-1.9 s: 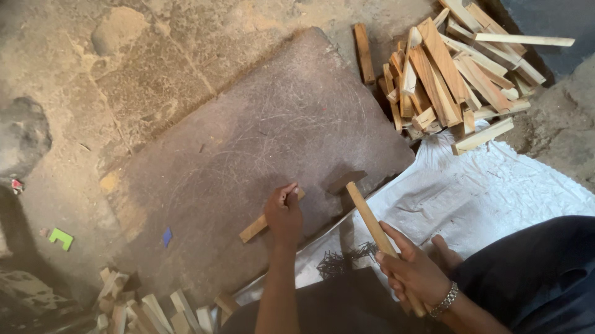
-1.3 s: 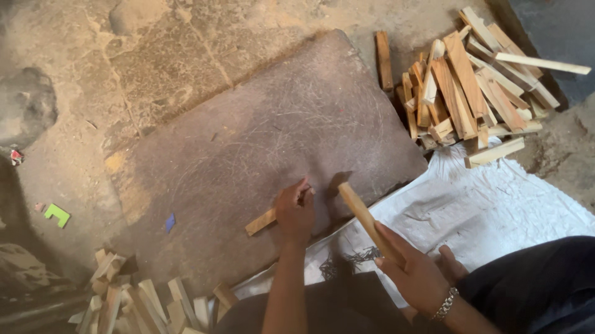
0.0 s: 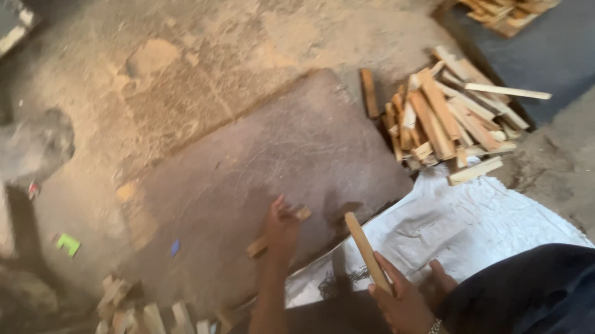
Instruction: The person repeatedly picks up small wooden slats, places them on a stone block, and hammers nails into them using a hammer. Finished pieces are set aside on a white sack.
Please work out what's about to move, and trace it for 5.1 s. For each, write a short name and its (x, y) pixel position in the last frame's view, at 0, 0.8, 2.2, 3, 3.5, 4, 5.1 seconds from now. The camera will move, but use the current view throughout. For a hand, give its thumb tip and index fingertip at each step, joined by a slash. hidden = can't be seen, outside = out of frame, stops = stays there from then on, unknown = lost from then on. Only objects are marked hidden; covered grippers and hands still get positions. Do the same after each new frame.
hammer with wooden handle: (365, 249) (370, 250) (370, 244) (359, 229) (373, 235) (375, 237) (369, 239)
brown wooden slat: (279, 232) (460, 89) hidden (518, 105) stops
orange-brown wooden slat: hidden hidden (245, 237) (282, 221) (282, 221) (282, 221) (272, 224)
left hand: (297, 214)/(285, 194) (418, 134)/(391, 125) (221, 252)/(219, 244) (354, 279)/(350, 272) (355, 269)/(356, 268) (317, 234)/(317, 225) (300, 202)/(300, 196)
right hand: (366, 279)/(372, 245) (370, 278)/(372, 251) (372, 271)/(376, 245) (367, 272)/(370, 237) (380, 271)/(384, 240) (381, 266)/(382, 241) (374, 272)/(379, 246)

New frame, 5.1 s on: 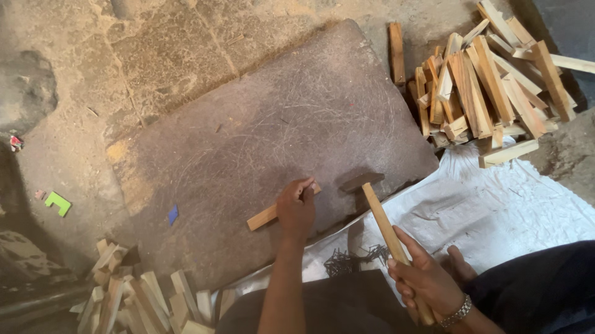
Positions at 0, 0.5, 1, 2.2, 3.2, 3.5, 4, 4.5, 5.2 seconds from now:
hammer with wooden handle: (385, 225) (356, 198) (376, 190) (367, 218) (397, 216) (407, 216) (364, 216) (381, 210) (386, 219)
orange-brown wooden slat: (281, 209) (279, 210) (279, 212) (285, 208) (313, 204) (323, 203) (295, 212) stops
left hand: (311, 186)/(312, 179) (316, 188)/(291, 164) (317, 191)/(285, 165) (308, 192)/(280, 164) (389, 158)/(388, 136) (381, 218)/(381, 206) (374, 264)/(371, 259) (368, 248)/(366, 245) (332, 222)/(329, 204)
right hand: (390, 262)/(394, 233) (374, 257)/(378, 219) (383, 259)/(397, 226) (375, 256)/(382, 241) (426, 190)/(447, 154) (422, 222)/(442, 185) (379, 261)/(383, 221) (390, 257)/(396, 218) (390, 262)/(395, 221)

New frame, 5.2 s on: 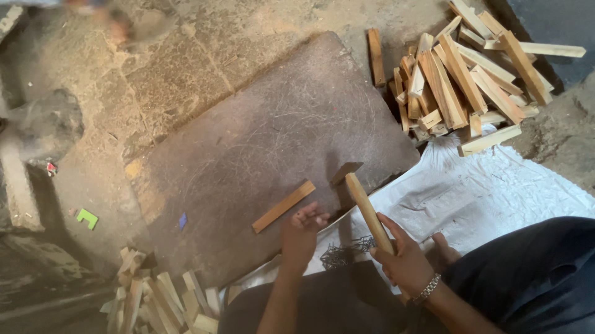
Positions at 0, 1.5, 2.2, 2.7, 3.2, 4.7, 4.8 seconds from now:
hammer with wooden handle: (369, 213) (348, 202) (334, 204) (335, 204) (368, 227) (383, 226) (383, 223)
orange-brown wooden slat: (284, 207) (278, 209) (279, 210) (282, 210) (280, 213) (394, 108) (394, 108)
pale wooden slat: (213, 301) (213, 301) (213, 301) (213, 301) hidden (200, 286) (199, 284)
left hand: (320, 218)/(317, 202) (309, 186)/(308, 180) (310, 188)/(285, 166) (300, 192)/(277, 167) (298, 194)/(285, 173) (221, 288)/(213, 295) (216, 287)/(212, 293)
right hand: (372, 252)/(379, 215) (366, 250)/(368, 214) (354, 247)/(349, 210) (359, 248)/(354, 218) (368, 268)/(374, 237) (382, 250)/(380, 249) (381, 249)/(380, 250)

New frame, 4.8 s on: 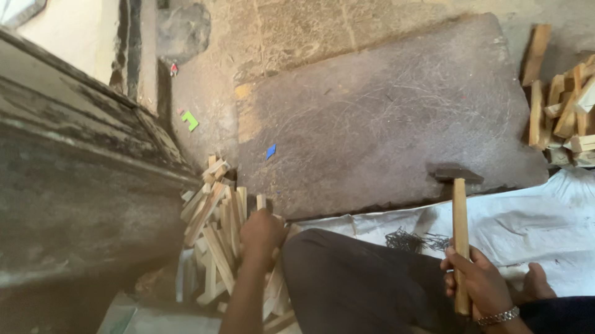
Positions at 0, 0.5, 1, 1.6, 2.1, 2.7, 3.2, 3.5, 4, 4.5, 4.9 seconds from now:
hammer with wooden handle: (460, 227) (447, 230) (451, 226) (453, 224) (434, 207) (463, 235) (458, 233) (459, 231) (434, 180) (445, 168) (439, 216)
pale wooden slat: (262, 210) (289, 160) (373, 171) (370, 177) (370, 177) (360, 177) stops
left hand: (278, 217)/(271, 221) (252, 182)/(251, 172) (337, 182)/(346, 173) (415, 247)/(415, 233) (423, 244)/(427, 238) (392, 166)/(394, 161) (396, 160)/(397, 158) (394, 162)/(398, 157) (397, 164)/(387, 142) (390, 168)/(379, 138) (388, 169)/(382, 142)
right hand: (447, 250)/(444, 252) (439, 253)/(434, 253) (444, 248)/(438, 252) (450, 246)/(442, 236) (424, 239)/(439, 224) (450, 252)/(446, 244) (452, 246)/(439, 241) (457, 239)/(461, 226) (429, 220)/(447, 189) (434, 207)/(454, 178) (436, 257)/(452, 224)

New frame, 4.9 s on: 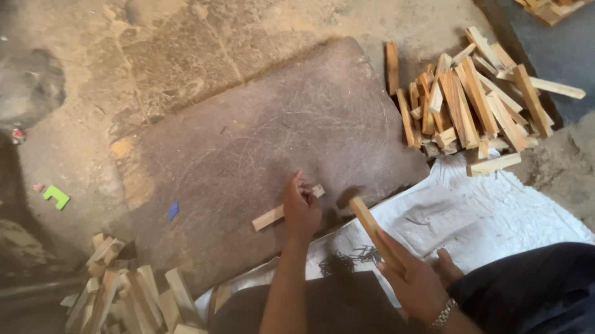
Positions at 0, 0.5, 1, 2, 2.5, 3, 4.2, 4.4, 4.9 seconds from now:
hammer with wooden handle: (371, 227) (385, 232) (385, 236) (374, 218) (368, 215) (397, 236) (392, 236) (389, 236) (364, 203)
pale wooden slat: (287, 209) (299, 183) (302, 204) (291, 203) (291, 203) (291, 203) (288, 200) (286, 200) (284, 202)
left hand: (313, 195)/(300, 170) (306, 184)/(291, 180) (308, 209)/(296, 197) (365, 262)/(361, 249) (364, 254)/(364, 254) (354, 244)/(352, 237) (311, 184)/(313, 177) (311, 185)/(313, 178) (315, 185)/(296, 165)
right hand: (380, 268)/(383, 231) (384, 259)/(390, 229) (383, 259)/(390, 228) (383, 251)/(386, 213) (370, 245)/(373, 212) (397, 254)/(397, 224) (389, 254)/(390, 227) (387, 255)/(391, 228) (374, 244)/(378, 207)

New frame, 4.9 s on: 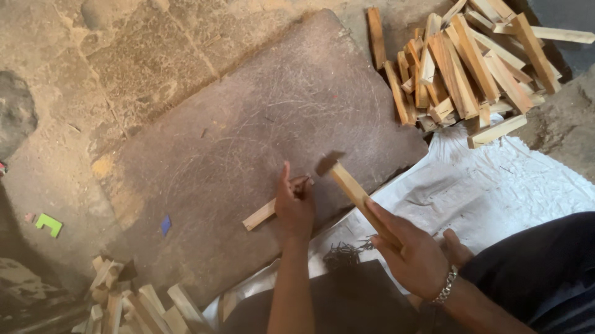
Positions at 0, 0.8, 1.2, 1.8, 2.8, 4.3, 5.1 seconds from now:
hammer with wooden handle: (360, 199) (351, 198) (351, 208) (390, 235) (400, 224) (402, 232) (379, 223)
pale wooden slat: (276, 205) (279, 202) (280, 203) (278, 203) (404, 75) stops
pale streaked wooden slat: hidden hidden hidden hidden hidden (283, 193) (277, 205)
left hand: (308, 181)/(285, 163) (302, 183)/(274, 161) (298, 186)/(274, 163) (296, 200)/(284, 180) (203, 322)/outside (274, 225)/(248, 219) (358, 251)/(359, 248)
right hand: (374, 242)/(375, 203) (362, 240)/(361, 203) (357, 236)/(354, 213) (384, 257)/(393, 226) (399, 243)/(397, 209) (394, 250)/(401, 218) (376, 246)/(380, 212)

